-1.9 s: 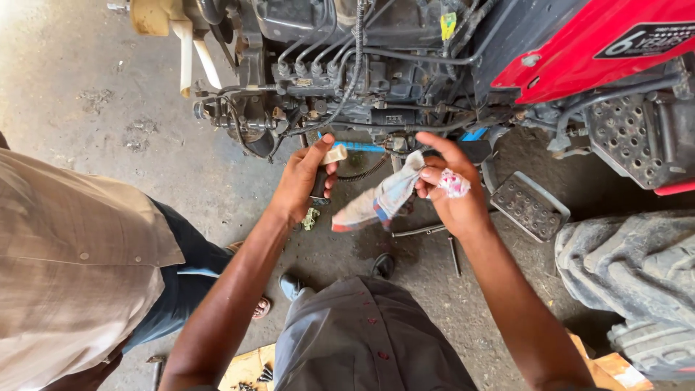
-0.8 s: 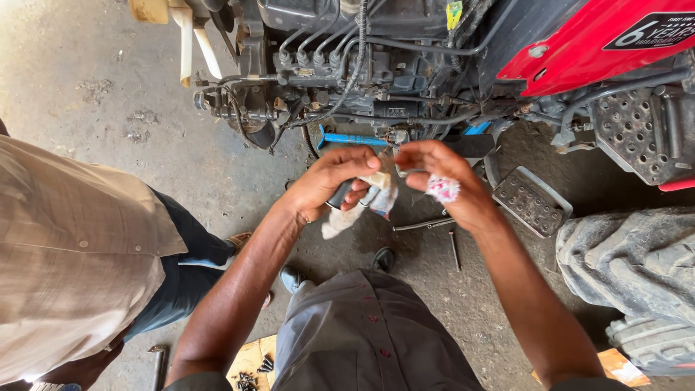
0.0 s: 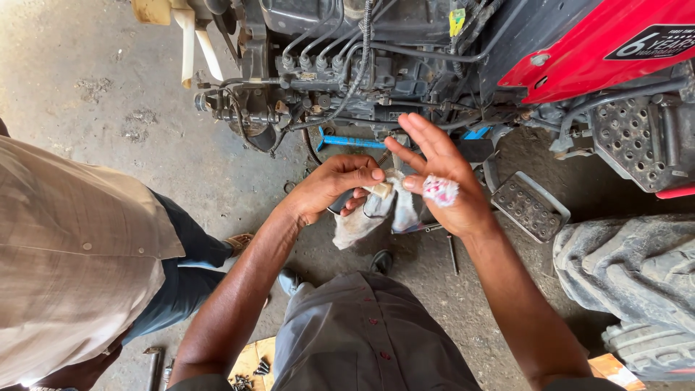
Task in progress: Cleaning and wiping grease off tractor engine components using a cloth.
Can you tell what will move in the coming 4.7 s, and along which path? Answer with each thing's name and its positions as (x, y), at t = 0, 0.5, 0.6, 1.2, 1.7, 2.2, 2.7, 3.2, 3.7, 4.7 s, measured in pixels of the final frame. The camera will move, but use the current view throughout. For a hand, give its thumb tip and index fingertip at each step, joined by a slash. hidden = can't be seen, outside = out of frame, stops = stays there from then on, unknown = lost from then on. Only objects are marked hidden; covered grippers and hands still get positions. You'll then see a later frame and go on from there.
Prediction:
dirty white patterned cloth: (371, 213) (373, 210) (380, 212) (379, 211) (402, 229) (426, 202) (463, 253) (436, 224) (390, 194) (370, 214)
small beige fuel strainer with black bowl: (376, 190) (384, 181) (389, 185) (383, 184) (405, 182) (411, 176) (439, 218) (403, 202) (374, 185) (357, 208)
white plastic cup: hidden hidden hidden hidden (446, 177) (446, 177) (446, 177) (446, 177) (412, 157) (366, 196)
left hand: (379, 174)/(373, 188) (387, 166)/(385, 185) (391, 165)/(392, 180) (363, 148)/(384, 161) (395, 179)/(383, 187) (412, 176)/(412, 198) (439, 224)/(439, 232) (409, 207)/(410, 200) (376, 186)/(379, 191) (359, 209)/(362, 211)
right hand: (410, 186)/(412, 117) (403, 192)/(421, 124) (403, 195)/(423, 125) (400, 189)/(407, 125) (418, 186)/(421, 128) (420, 180)/(410, 141) (471, 202)/(461, 181) (453, 203)/(449, 195) (409, 174)/(408, 167) (365, 200)/(363, 198)

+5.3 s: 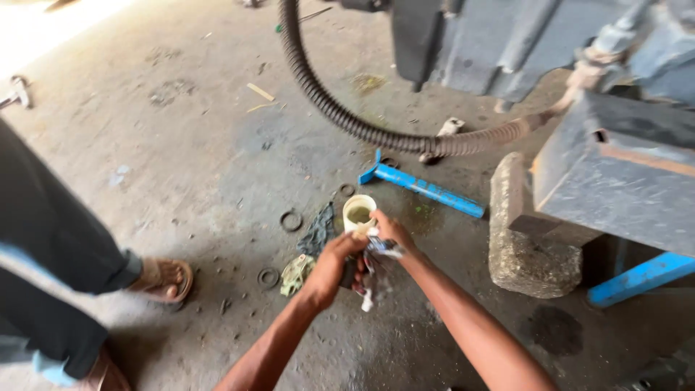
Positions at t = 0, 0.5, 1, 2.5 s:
dirty white patterned cloth: (375, 258) (622, 353) outside outside
small beige fuel strainer with black bowl: (358, 237) (614, 239) outside outside
white plastic cup: (359, 213) (414, 190) stops
left hand: (359, 239)/(365, 249) (632, 270)/(640, 233) outside outside
right hand: (366, 232)/(372, 216) (622, 318)/(659, 301) outside outside

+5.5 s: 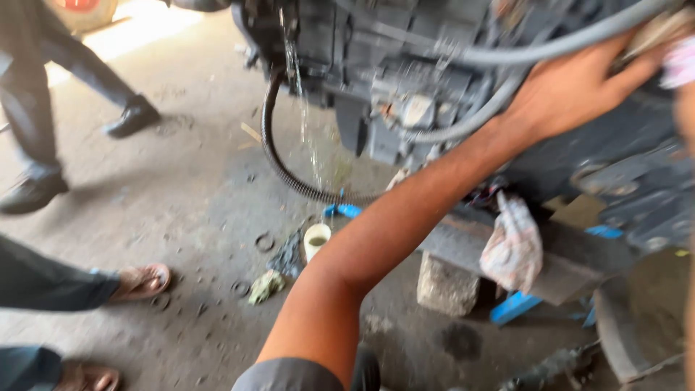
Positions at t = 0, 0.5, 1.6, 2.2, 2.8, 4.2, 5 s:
small beige fuel strainer with black bowl: (649, 38) (628, 46) (622, 41) (632, 43) (588, 26) hidden hidden
left hand: (653, 64)/(649, 24) (641, 68)/(641, 18) (628, 62)/(631, 5) (641, 60)/(649, 3) (599, 35)/(600, 2) unknown
right hand: (660, 94)/(646, 97) (677, 63)/(685, 45) (678, 48)/(660, 38) (688, 32)/outside (583, 110)/(632, 55) unknown

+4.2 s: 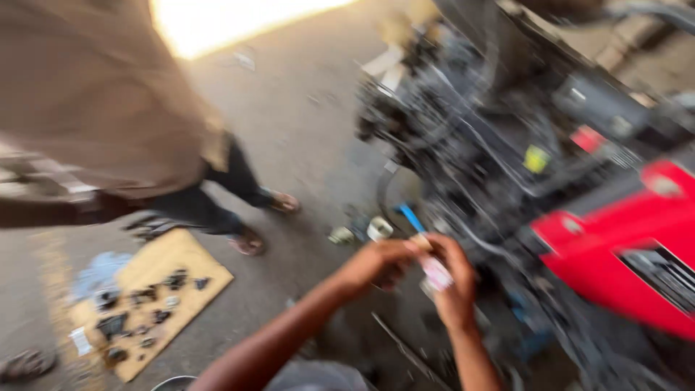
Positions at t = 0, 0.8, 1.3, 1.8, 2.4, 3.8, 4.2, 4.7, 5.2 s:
small beige fuel strainer with black bowl: (416, 248) (386, 175) (411, 175) (427, 197) (398, 157) (388, 174) (387, 167) (397, 179) (403, 187)
left hand: (409, 245)/(410, 262) (375, 166)/(385, 160) (398, 172)/(405, 183) (420, 187)/(416, 213) (399, 151)/(385, 174) (386, 162)/(377, 188) (383, 153)/(375, 179) (394, 172)/(387, 189) (389, 185)/(396, 173)
right hand: (425, 254)/(426, 238) (404, 191)/(397, 187) (406, 180)/(403, 178) (444, 186)/(430, 198) (403, 158)/(405, 148) (390, 174)/(391, 173) (433, 176)/(423, 185) (406, 181)/(397, 187) (426, 200)/(412, 207)

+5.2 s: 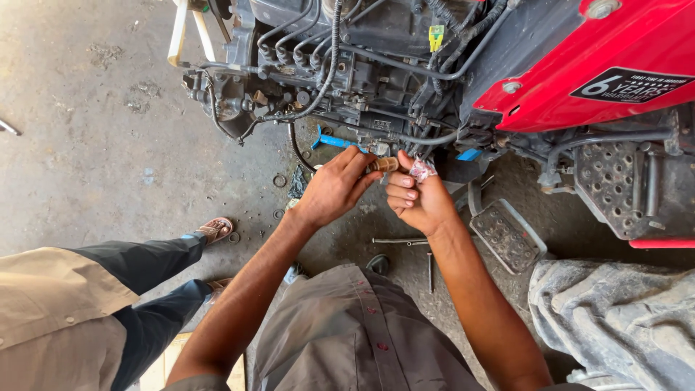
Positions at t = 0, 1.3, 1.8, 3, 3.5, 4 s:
dirty white patterned cloth: hidden (421, 186) (439, 198) (384, 182) (347, 174) (363, 179)
small beige fuel strainer with black bowl: (383, 165) (399, 190) (424, 180) (359, 207) (335, 191) (355, 182)
left hand: (379, 179)/(372, 162) (392, 188)/(398, 193) (415, 181)/(418, 193) (367, 193)/(366, 215) (339, 159)/(352, 181) (355, 157)/(353, 185)
right hand: (406, 154)/(403, 173) (427, 195)/(431, 195) (437, 190)/(434, 180) (385, 176)/(389, 169) (343, 172)/(351, 168) (362, 172)/(367, 167)

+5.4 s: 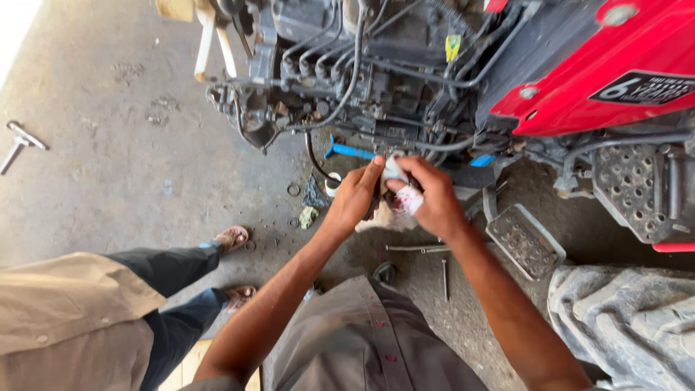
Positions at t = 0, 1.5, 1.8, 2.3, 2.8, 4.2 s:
dirty white patterned cloth: (391, 195) (400, 149) (397, 143) (410, 150) (368, 198) (384, 212)
small beige fuel strainer with black bowl: (377, 193) (382, 149) (372, 148) (381, 156) (353, 165) (389, 161)
left hand: (375, 157)/(381, 190) (367, 142)/(381, 164) (357, 143)/(370, 164) (365, 147)/(380, 172) (337, 157)/(352, 182) (375, 163)/(382, 166)
right hand: (396, 177)/(397, 166) (399, 95)/(401, 97) (399, 94)/(398, 96) (418, 110)/(415, 106) (387, 173)/(382, 163) (413, 167)/(407, 159)

